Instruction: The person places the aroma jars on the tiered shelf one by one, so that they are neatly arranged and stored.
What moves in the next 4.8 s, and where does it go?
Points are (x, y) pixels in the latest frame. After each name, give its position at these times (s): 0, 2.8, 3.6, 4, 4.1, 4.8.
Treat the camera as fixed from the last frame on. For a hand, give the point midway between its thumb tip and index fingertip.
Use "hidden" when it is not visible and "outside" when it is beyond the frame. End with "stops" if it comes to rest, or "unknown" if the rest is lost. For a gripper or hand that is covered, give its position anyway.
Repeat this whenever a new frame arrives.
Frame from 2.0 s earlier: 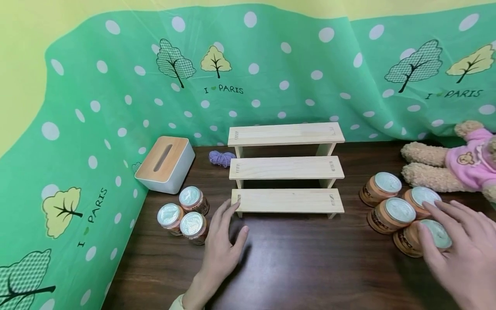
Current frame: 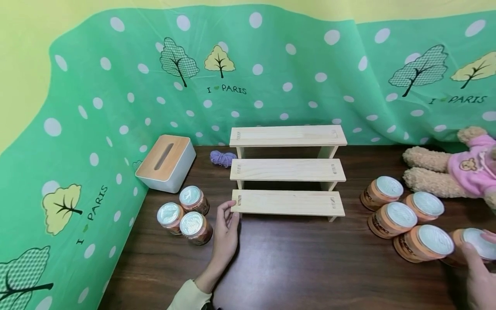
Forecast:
orange aroma jar with silver lid: (470, 246) (420, 208) (356, 196) (334, 185) (332, 184) (312, 159)
right hand: (489, 235) (426, 202) (368, 191) (343, 180) (342, 179) (317, 153)

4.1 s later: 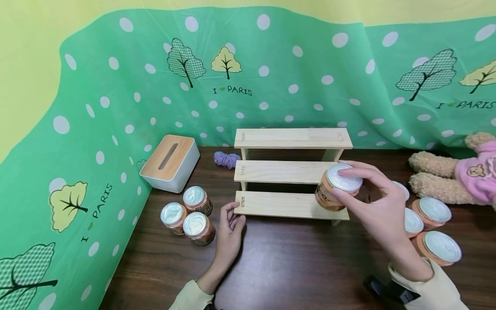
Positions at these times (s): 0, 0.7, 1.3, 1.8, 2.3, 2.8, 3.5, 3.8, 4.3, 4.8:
orange aroma jar with silver lid: (338, 187) (317, 162) (298, 150) (283, 141) (279, 132) (271, 130) (258, 124) stops
right hand: (348, 182) (323, 155) (302, 143) (285, 133) (282, 123) (273, 119) (259, 115) (258, 113) (258, 113) (262, 114)

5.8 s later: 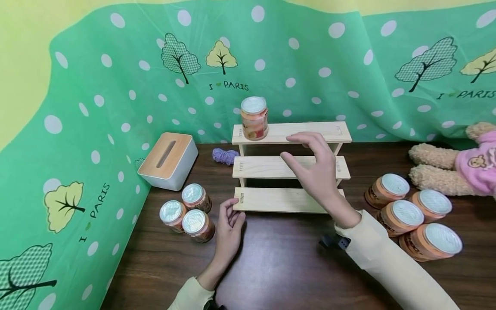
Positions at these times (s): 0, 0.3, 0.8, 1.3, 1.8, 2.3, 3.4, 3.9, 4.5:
right hand: (293, 146) (303, 163) (323, 183) (342, 197) (362, 208) (382, 211) (434, 217) (449, 221) (446, 228)

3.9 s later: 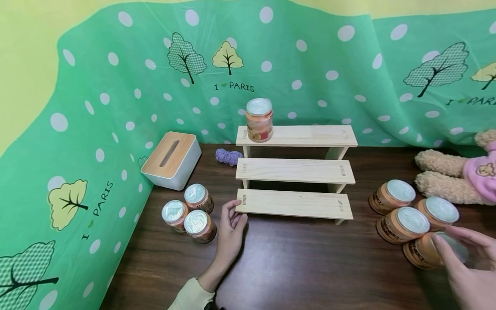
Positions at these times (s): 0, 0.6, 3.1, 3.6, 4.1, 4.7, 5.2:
orange aroma jar with silver lid: (436, 251) (436, 250) hidden hidden (437, 217) (416, 203) (391, 195)

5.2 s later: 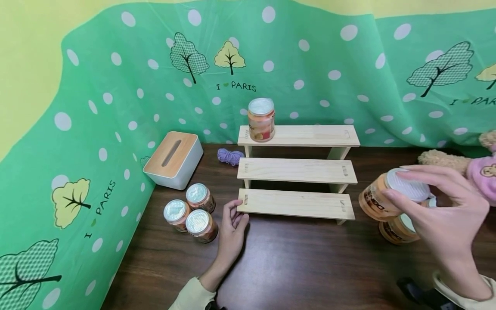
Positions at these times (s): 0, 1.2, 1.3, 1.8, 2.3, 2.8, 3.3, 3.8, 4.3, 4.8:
orange aroma jar with silver lid: (393, 195) (347, 167) (345, 164) (336, 153) (325, 140) (315, 134) (312, 131) (304, 125) (300, 120) (300, 119)
right hand: (405, 180) (352, 154) (350, 151) (340, 138) (330, 125) (319, 118) (312, 116) (303, 111) (300, 104) (300, 105)

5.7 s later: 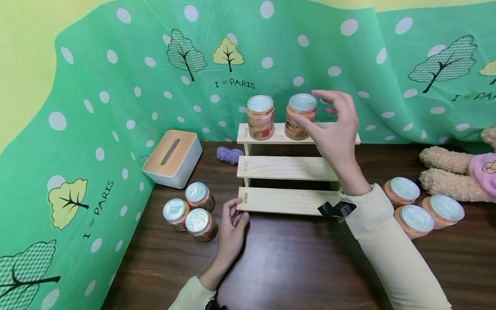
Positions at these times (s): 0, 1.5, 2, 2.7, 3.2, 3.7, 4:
right hand: (310, 104) (349, 169) (369, 185) (394, 199) (409, 208) (421, 216) (429, 222)

